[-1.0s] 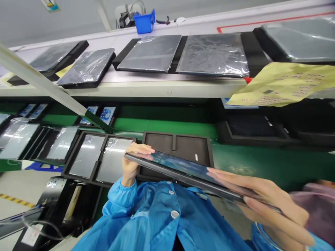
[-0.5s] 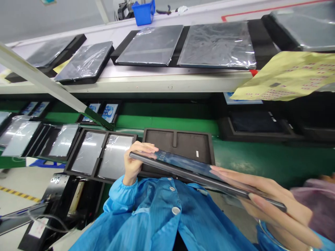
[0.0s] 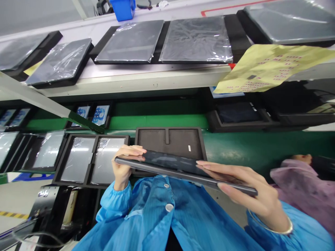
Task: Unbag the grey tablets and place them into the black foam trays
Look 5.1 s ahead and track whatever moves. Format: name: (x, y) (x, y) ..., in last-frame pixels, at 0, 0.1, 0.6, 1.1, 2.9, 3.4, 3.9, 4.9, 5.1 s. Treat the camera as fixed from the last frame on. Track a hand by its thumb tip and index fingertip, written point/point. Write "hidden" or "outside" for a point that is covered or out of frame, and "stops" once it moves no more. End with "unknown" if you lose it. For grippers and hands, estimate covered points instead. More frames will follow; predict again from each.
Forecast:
grey tablet in clear film: (181, 169) (178, 168) (186, 172) (177, 167) (198, 178) (175, 156) (179, 158) (196, 150) (203, 150)
black two-slot foam tray: (170, 144) (170, 144) (170, 144) (170, 144) (170, 144) hidden hidden (177, 149) (181, 150)
left hand: (136, 158)/(136, 154) (136, 158)/(135, 155) (136, 162)/(139, 158) (157, 170)/(165, 170) (143, 139)/(161, 141) (154, 148)/(147, 133) (161, 148)/(152, 130) (150, 156)/(146, 149) (162, 160)/(157, 150)
right hand: (217, 181)/(206, 166) (212, 182)/(204, 167) (212, 186)/(204, 169) unknown

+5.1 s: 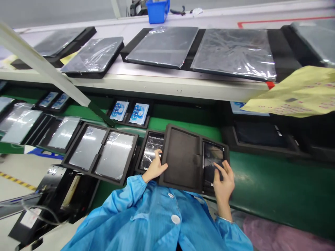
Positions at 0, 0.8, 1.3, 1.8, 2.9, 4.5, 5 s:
grey tablet in clear film: (213, 165) (254, 182) (254, 182) (254, 182) hidden hidden hidden
black two-slot foam tray: (195, 162) (217, 158) (217, 158) (217, 158) hidden hidden hidden
black two-slot foam tray: (129, 114) (129, 114) (133, 114) (147, 117) (181, 155) stops
grey film-wrapped tablet with blue wallpaper: (119, 111) (119, 111) (119, 111) (134, 111) (163, 150) (188, 161) (187, 162)
grey film-wrapped tablet with blue wallpaper: (139, 114) (139, 114) (139, 114) (157, 114) (200, 159) hidden (237, 192)
left hand: (168, 165)/(164, 154) (192, 166)/(191, 163) (150, 126)/(148, 123) (162, 130)/(162, 128) (177, 152)/(173, 139) (180, 172)/(186, 155) (179, 176)/(185, 160)
right hand: (217, 170)/(213, 164) (213, 174)/(212, 168) (203, 166)/(201, 162) (177, 125)/(174, 126) (194, 161)/(204, 155) unknown

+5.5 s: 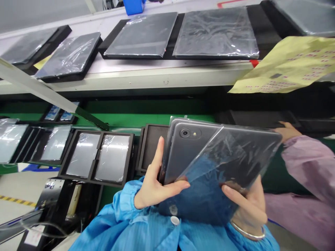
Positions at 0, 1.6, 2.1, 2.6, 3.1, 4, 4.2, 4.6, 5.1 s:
grey film-wrapped tablet with blue wallpaper: (169, 150) (123, 161) (71, 176) (93, 172) (109, 156) stops
grey film-wrapped tablet with blue wallpaper: (215, 174) hidden hidden hidden hidden (205, 170) (204, 175) (192, 175) (192, 179)
left hand: (187, 185)/(159, 138) (110, 161)/(108, 160) (51, 179)/(51, 178) (76, 165)/(79, 167) (97, 149)/(89, 145) (168, 163)/(175, 158) (164, 169)/(171, 159) (160, 166)/(165, 160) (158, 169)/(165, 162)

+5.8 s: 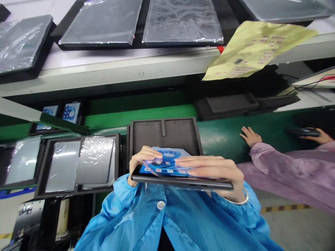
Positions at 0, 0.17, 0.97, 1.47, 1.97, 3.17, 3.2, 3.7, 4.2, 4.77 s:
grey film-wrapped tablet with blue wallpaper: (178, 171) (179, 168) (161, 175) (156, 180) (165, 173) (204, 175) (204, 174) (201, 175) (163, 150) (164, 149)
left hand: (143, 173)/(153, 161) (151, 165)/(158, 157) (117, 174)/(123, 165) (115, 189)/(122, 173) (133, 196)/(134, 181) (148, 183)/(146, 168) (147, 183)/(145, 169) (139, 170)/(137, 160) (139, 140)/(128, 126) (143, 142)/(128, 123)
right hand: (203, 183)/(191, 172) (197, 181)/(184, 167) unknown

